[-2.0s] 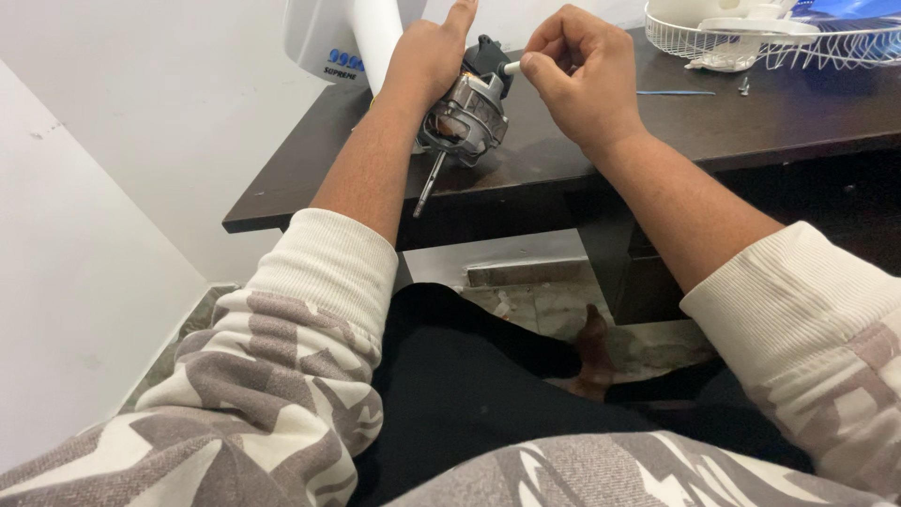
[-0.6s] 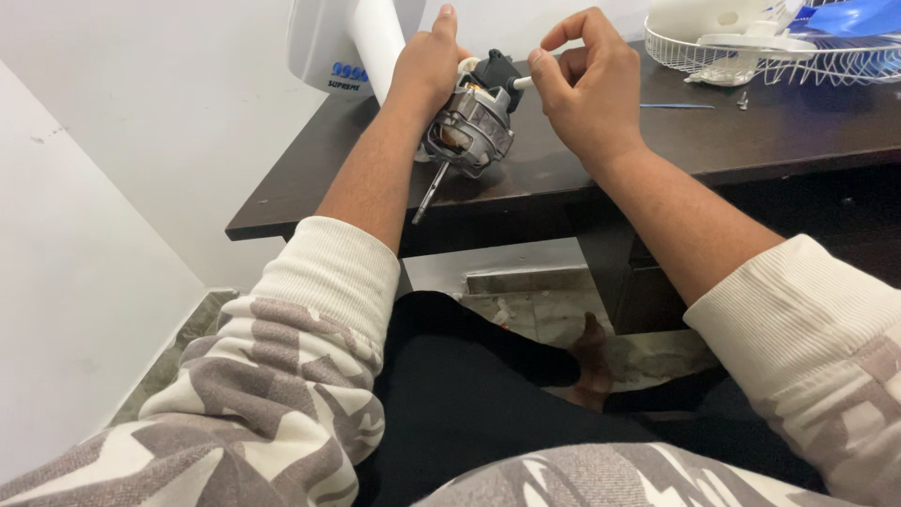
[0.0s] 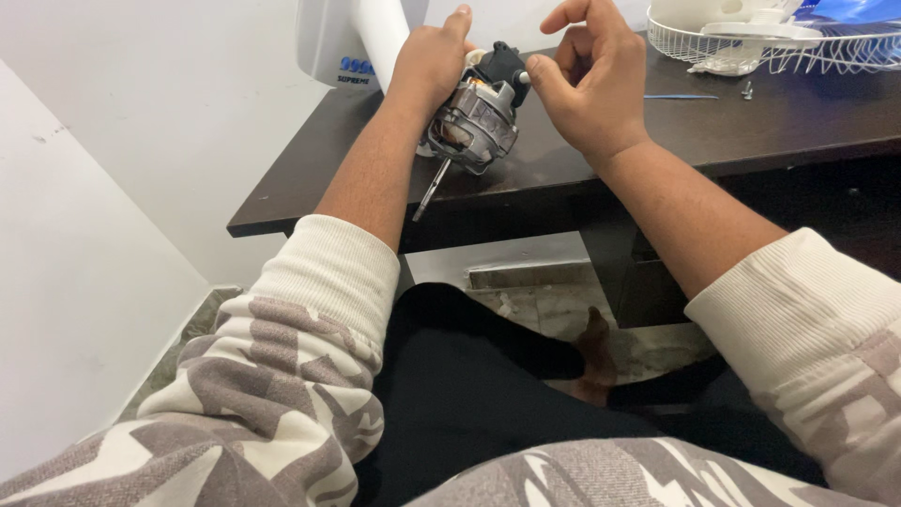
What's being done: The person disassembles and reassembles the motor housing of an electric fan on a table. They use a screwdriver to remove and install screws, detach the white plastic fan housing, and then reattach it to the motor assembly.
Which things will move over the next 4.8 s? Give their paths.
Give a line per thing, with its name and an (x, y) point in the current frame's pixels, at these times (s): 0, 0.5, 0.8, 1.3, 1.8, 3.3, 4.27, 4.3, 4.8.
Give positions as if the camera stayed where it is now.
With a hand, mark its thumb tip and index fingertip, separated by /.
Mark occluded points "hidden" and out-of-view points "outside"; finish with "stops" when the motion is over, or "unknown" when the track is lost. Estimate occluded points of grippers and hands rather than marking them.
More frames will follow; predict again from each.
fan motor on white stand: (477, 113) (478, 112) (477, 111) (479, 113) (477, 112) (479, 104) (497, 102) (496, 104) (472, 104)
left hand: (461, 8)/(475, 56) (489, 31)/(476, 71) (489, 39)/(482, 69) (476, 26)/(472, 70) (468, 16)/(474, 58) (462, 124)/(446, 96) (491, 72)/(438, 58) (491, 66)/(441, 62) (458, 68)/(440, 78)
right hand: (538, 57)/(549, 31) (532, 56)/(538, 67) (564, 18)/(537, 64) (530, 40)/(508, 49) (479, 130)/(501, 49) (499, 127)/(507, 38) (487, 139)/(515, 73) (488, 140)/(516, 76) (485, 154)/(509, 62)

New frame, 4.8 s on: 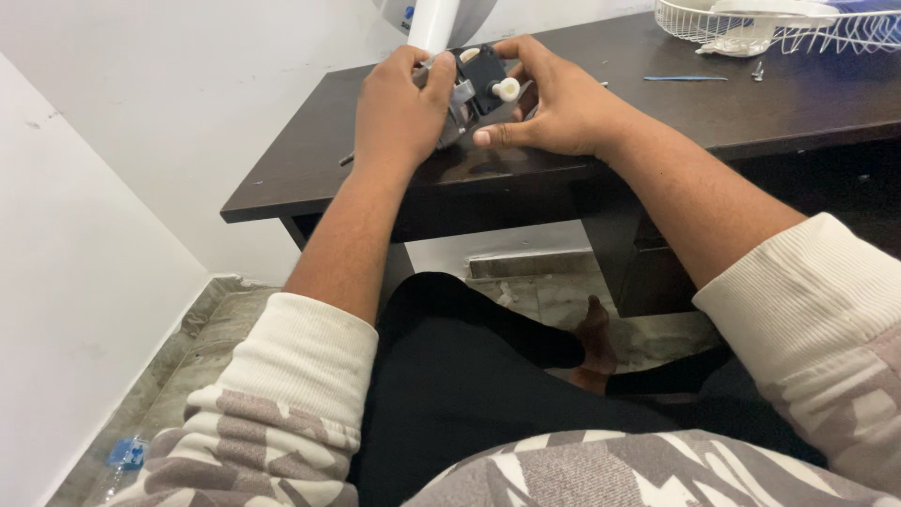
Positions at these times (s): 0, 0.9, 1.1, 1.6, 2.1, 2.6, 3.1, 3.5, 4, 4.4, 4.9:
fan motor on white stand: (462, 93) (381, 114) (378, 118) (381, 122) (388, 120) (407, 95) (382, 113) (351, 121) (353, 121) (354, 121) (382, 122)
left hand: (446, 55)/(429, 65) (348, 90)/(373, 84) (345, 93)/(377, 85) (347, 98)/(376, 80) (355, 70)/(313, 67) (454, 100)/(337, 57) (419, 139)/(357, 79) (368, 156)/(331, 81) (357, 158)/(335, 80) (356, 159)/(341, 77) (384, 163)/(377, 79)
right hand: (475, 146)/(501, 48) (509, 117)/(496, 61) (509, 111)/(505, 53) (582, 51)/outside (589, 56)/(623, 26) (560, 59)/(579, 4) (569, 68)/outside (579, 44)/outside (579, 56)/outside (618, 68)/outside (630, 63)/outside

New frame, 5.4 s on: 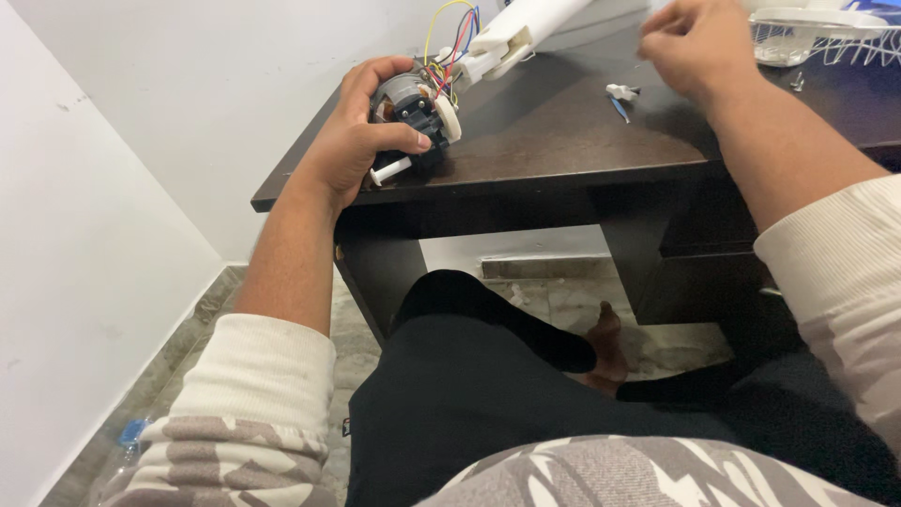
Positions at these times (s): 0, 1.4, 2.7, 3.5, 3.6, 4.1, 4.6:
fan motor on white stand: (412, 108) (430, 114) (460, 102) stops
thin blue screwdriver: (619, 108) (613, 136) (574, 150) (492, 121) (493, 123) (496, 123) (509, 117)
left hand: (419, 149)/(410, 64) (444, 148)/(421, 63) (488, 141)/(443, 57) (484, 145)/(446, 60) (487, 144)/(449, 59) (493, 143)/(446, 66) (482, 137)/(448, 64)
right hand: (647, 50)/(647, 31) (610, 161)/(635, 143) (605, 158)/(595, 164) (515, 125)/(513, 129) (515, 125)/(513, 132) (520, 125)/(521, 134) (529, 120)/(531, 132)

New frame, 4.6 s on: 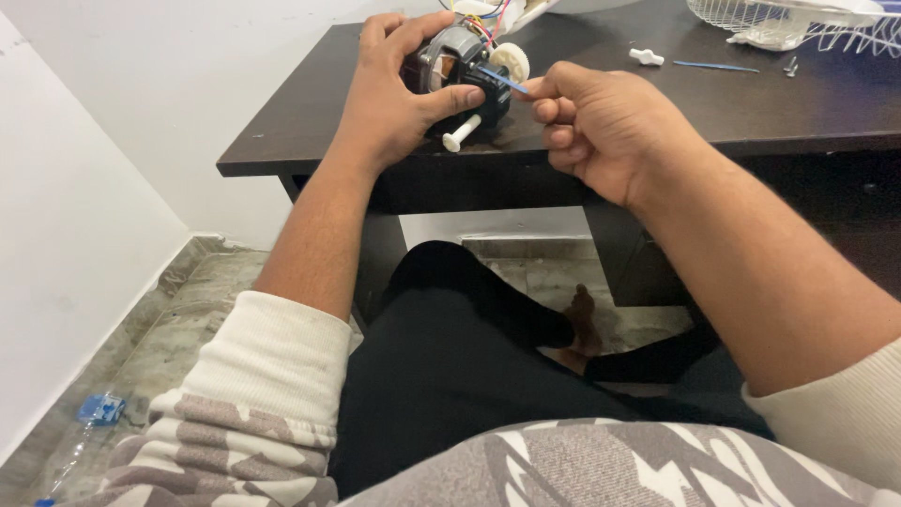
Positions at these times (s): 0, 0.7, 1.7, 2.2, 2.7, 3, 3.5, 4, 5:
thin blue screwdriver: (511, 83) (510, 86) (510, 90) (497, 82) (498, 75) (504, 71) (509, 67) (524, 66) (523, 71)
left hand: (481, 104)/(448, 21) (472, 103)/(450, 26) (472, 104)/(453, 32) (472, 108)/(457, 37) (475, 104)/(452, 40) (473, 107)/(458, 38) (478, 97)/(455, 26) stops
right hand: (535, 85)/(536, 98) (531, 85)/(540, 97) (530, 87)/(517, 104) (518, 83)/(513, 103) (516, 86)/(518, 102) (526, 71)/(537, 69) (535, 54)/(538, 67) (543, 74)/(538, 70) (537, 87)/(528, 78)

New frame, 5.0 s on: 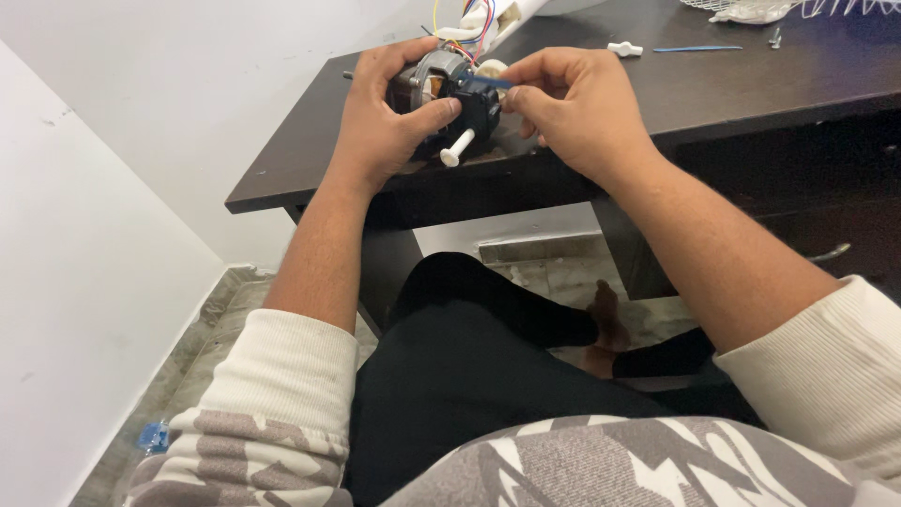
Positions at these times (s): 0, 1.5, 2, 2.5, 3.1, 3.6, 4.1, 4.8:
right hand: (511, 96)/(502, 89) (517, 93)/(502, 81) (512, 94)/(494, 83) (509, 68)/(494, 76) (512, 69)/(515, 88) (514, 60)/(519, 76) (516, 71)/(523, 85) (530, 68)/(518, 74)

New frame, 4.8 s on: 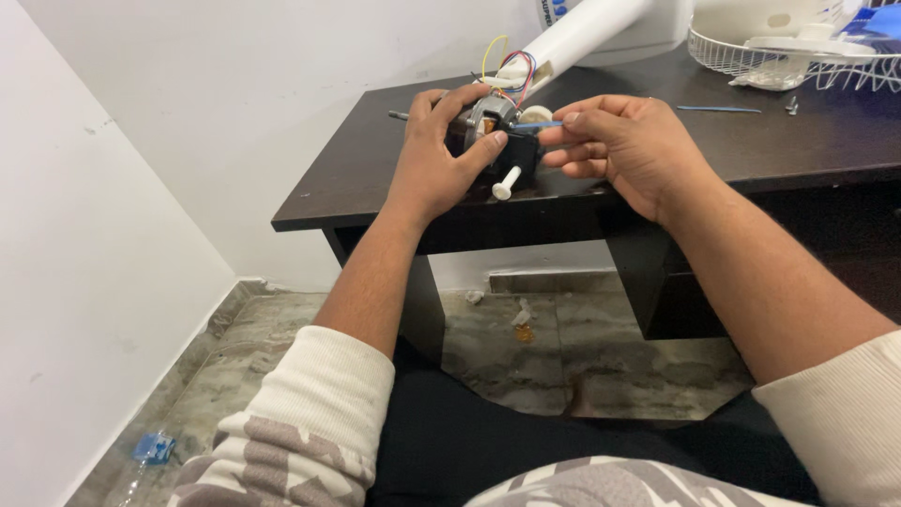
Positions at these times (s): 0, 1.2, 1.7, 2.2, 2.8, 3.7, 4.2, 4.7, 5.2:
right hand: (569, 116)/(556, 120) (544, 137)/(546, 135) (550, 133)/(547, 125) (551, 127)/(560, 141) (560, 131)/(557, 136) (564, 121)/(549, 111) (553, 136)/(553, 134) (555, 122)/(561, 126) (563, 139)/(551, 132)

